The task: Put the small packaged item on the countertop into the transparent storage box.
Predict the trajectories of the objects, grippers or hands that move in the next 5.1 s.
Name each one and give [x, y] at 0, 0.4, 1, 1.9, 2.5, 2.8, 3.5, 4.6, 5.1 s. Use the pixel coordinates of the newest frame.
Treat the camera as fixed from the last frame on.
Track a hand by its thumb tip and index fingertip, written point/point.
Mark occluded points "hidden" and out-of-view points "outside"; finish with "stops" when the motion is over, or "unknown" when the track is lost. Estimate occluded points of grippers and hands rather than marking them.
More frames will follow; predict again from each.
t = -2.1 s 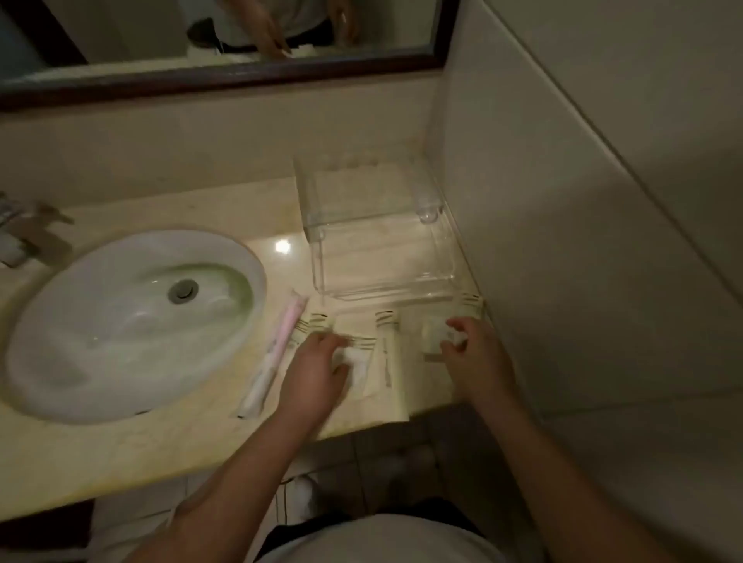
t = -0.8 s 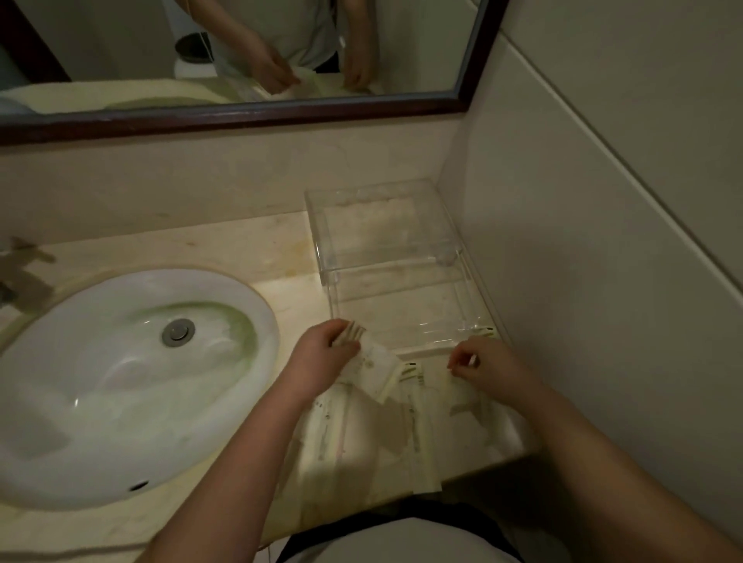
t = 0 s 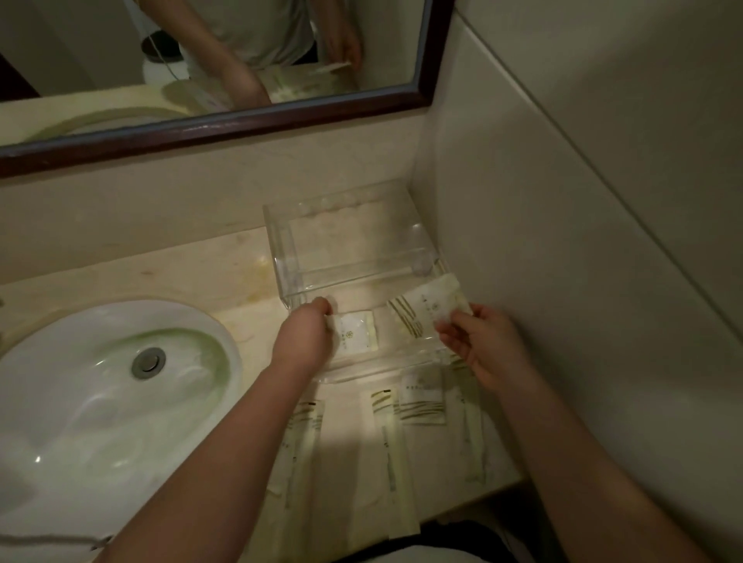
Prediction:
small white striped sachet: [352, 332] [360, 334] [354, 336] [337, 335] stops
small white striped sachet: [428, 306] [408, 324] [392, 339] [385, 332] stops
long cream striped packet: [302, 464] [302, 464] [302, 464] [302, 464] [302, 464] [297, 455] [308, 459] [332, 346] [345, 329]
long cream striped packet: [395, 460] [395, 460] [395, 460] [395, 460] [395, 460] [387, 446] [386, 450] [423, 327] [423, 329]
left hand: [317, 329]/[327, 313] [352, 347]/[349, 333] [360, 369]/[354, 338] [365, 377]/[360, 343] [279, 432]/[283, 429] [300, 462]/[301, 443] [313, 451]/[309, 463] [322, 337]/[339, 316] [338, 319]/[322, 311]
right hand: [449, 313]/[445, 307] [438, 321]/[442, 311] [391, 348]/[391, 321] [387, 340]/[395, 318] [384, 427]/[402, 425] [370, 449]/[401, 419] [370, 449]/[389, 449] [426, 315]/[410, 315] [423, 320]/[414, 293]

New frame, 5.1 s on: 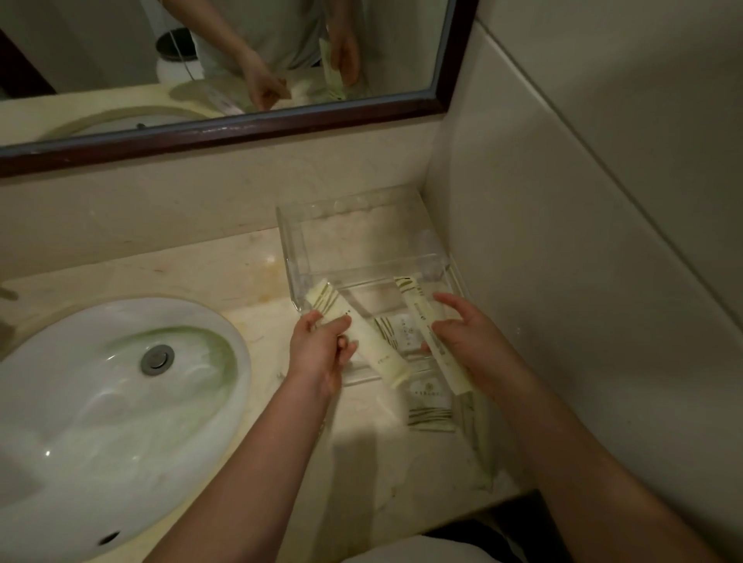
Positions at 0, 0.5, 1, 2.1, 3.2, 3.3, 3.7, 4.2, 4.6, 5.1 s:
long cream striped packet: [434, 335] [420, 315] [403, 302] [356, 346] [369, 358] [369, 358] [369, 358] [369, 358] hidden hidden
long cream striped packet: [482, 435] [482, 435] [482, 435] [482, 435] [487, 414] [484, 413] [450, 385] [369, 344] [360, 345] [365, 349]
pink toothbrush in wrapper: [271, 427] [271, 427] [271, 427] [271, 427] [271, 427] [271, 427] [281, 401] [281, 396] [296, 350] [303, 344]
left hand: [350, 322]/[333, 314] [346, 318]/[346, 322] [356, 338]/[355, 341] [344, 382]/[348, 367] [418, 392]/[429, 382] [405, 386]/[415, 375] [278, 444]/[264, 425] [268, 369]/[270, 374] [277, 335]/[279, 332] [287, 332]/[287, 328]
right hand: [435, 326]/[426, 298] [408, 311]/[391, 308] [405, 296]/[392, 294] [363, 342]/[351, 332] [479, 426]/[486, 428] [476, 420]/[485, 426] [447, 399]/[460, 363] [375, 356]/[390, 342] [379, 339]/[372, 338] [378, 344]/[372, 337]

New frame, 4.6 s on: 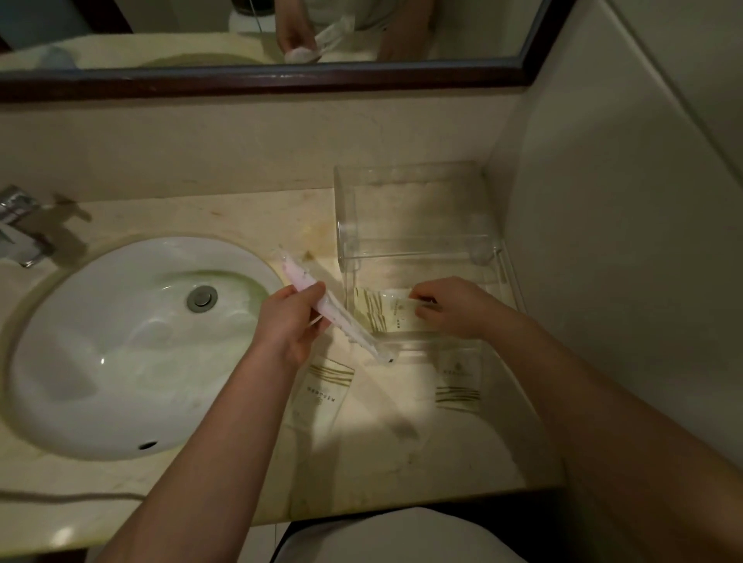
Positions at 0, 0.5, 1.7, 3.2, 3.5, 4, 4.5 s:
long cream striped packet: [401, 312] [404, 318] [420, 305] stops
pink toothbrush in wrapper: [334, 310] [342, 304] [410, 324] [426, 314] stops
small cream striped sachet: [323, 391] [323, 391] hidden [382, 276] [387, 271] [394, 278] [391, 272]
small cream striped sachet: [457, 381] [457, 381] [457, 381] [465, 287] [468, 275] [455, 278] [483, 260]
left hand: [323, 289]/[324, 287] [332, 288]/[332, 285] [370, 323]/[374, 323] [358, 285]/[362, 279] [361, 280]/[362, 280] [372, 276]/[358, 264] [400, 304]/[398, 298]
right hand: [419, 311]/[412, 309] [416, 317]/[412, 309] [447, 323]/[444, 316] [480, 291]/[469, 275] [483, 263]/[473, 256] [465, 264]/[471, 255] [496, 261]/[505, 230]

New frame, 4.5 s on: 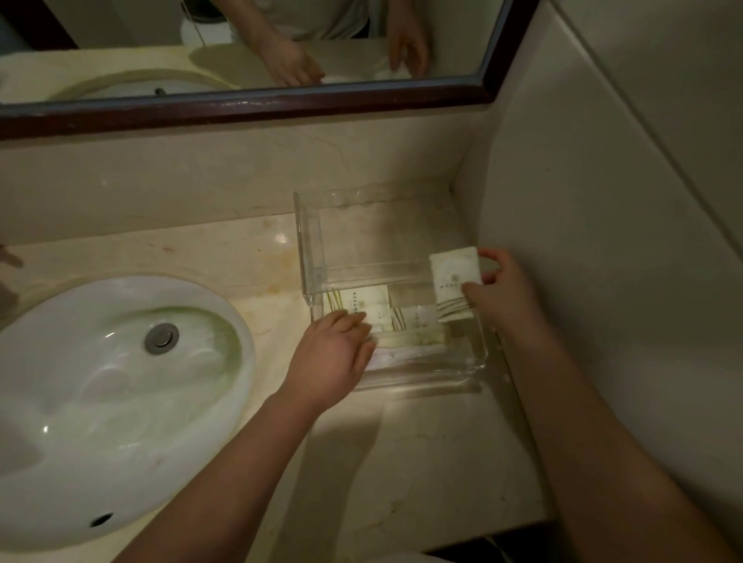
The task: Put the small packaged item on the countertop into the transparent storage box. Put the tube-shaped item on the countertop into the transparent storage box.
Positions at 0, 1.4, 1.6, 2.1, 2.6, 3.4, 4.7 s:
small cream striped sachet: [456, 283] [411, 302] [412, 298] [418, 293] [420, 285] stops
left hand: [371, 341]/[370, 330] [413, 357]/[404, 338] [414, 356]/[406, 334] [420, 361]/[411, 338] [386, 361]/[369, 345] [381, 347]/[363, 310] outside
right hand: [469, 287]/[476, 252] [422, 319]/[422, 299] [416, 309]/[428, 291] [424, 315]/[425, 308] [419, 332]/[409, 319] [405, 327]/[409, 297] outside

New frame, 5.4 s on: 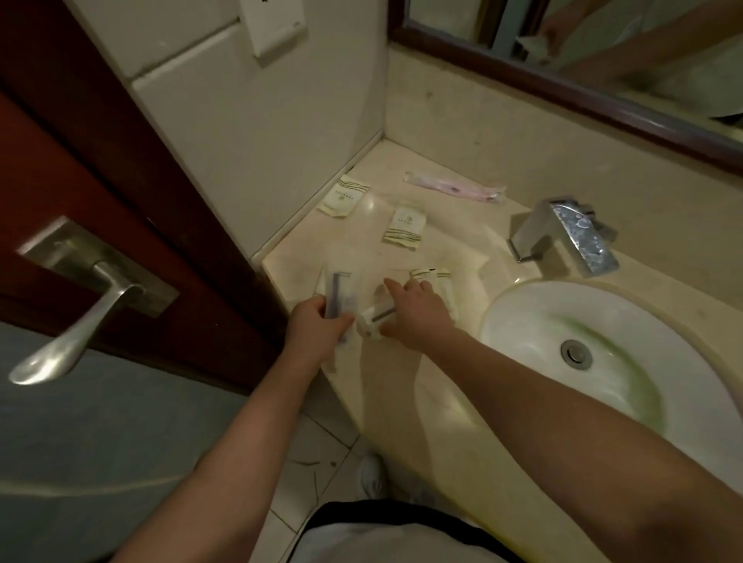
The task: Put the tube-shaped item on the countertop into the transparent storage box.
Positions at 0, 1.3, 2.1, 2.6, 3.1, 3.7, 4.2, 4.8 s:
translucent packet with razor: [338, 300] outside outside outside outside outside outside outside
small translucent toiletry packet: [380, 316] outside outside outside outside stops
left hand: [353, 314]/[343, 310] outside outside outside outside outside outside [726, 494]/[701, 453]
right hand: [383, 327]/[389, 283] outside outside outside outside outside outside outside

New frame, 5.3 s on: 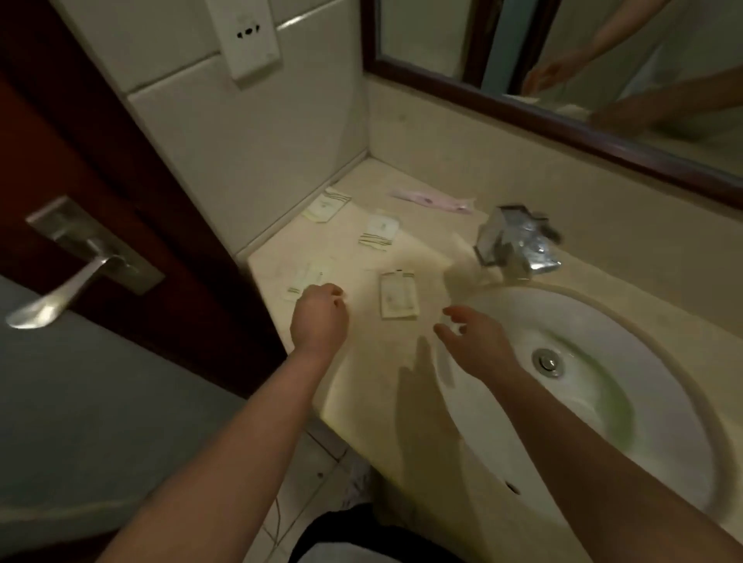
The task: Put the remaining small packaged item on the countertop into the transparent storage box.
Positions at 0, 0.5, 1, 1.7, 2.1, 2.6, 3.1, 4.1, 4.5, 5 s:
cream sachet with gold stripes: [303, 284] [318, 275] [415, 301] outside outside outside outside outside outside outside
cream sachet with gold stripes: [398, 294] [394, 288] [460, 315] outside outside outside outside outside outside outside
left hand: [333, 300]/[339, 293] [324, 281]/[302, 267] [412, 294]/[420, 288] outside outside outside outside outside outside outside
right hand: [435, 327]/[444, 312] [386, 295]/[415, 277] [467, 316]/[460, 312] outside outside outside outside outside outside outside

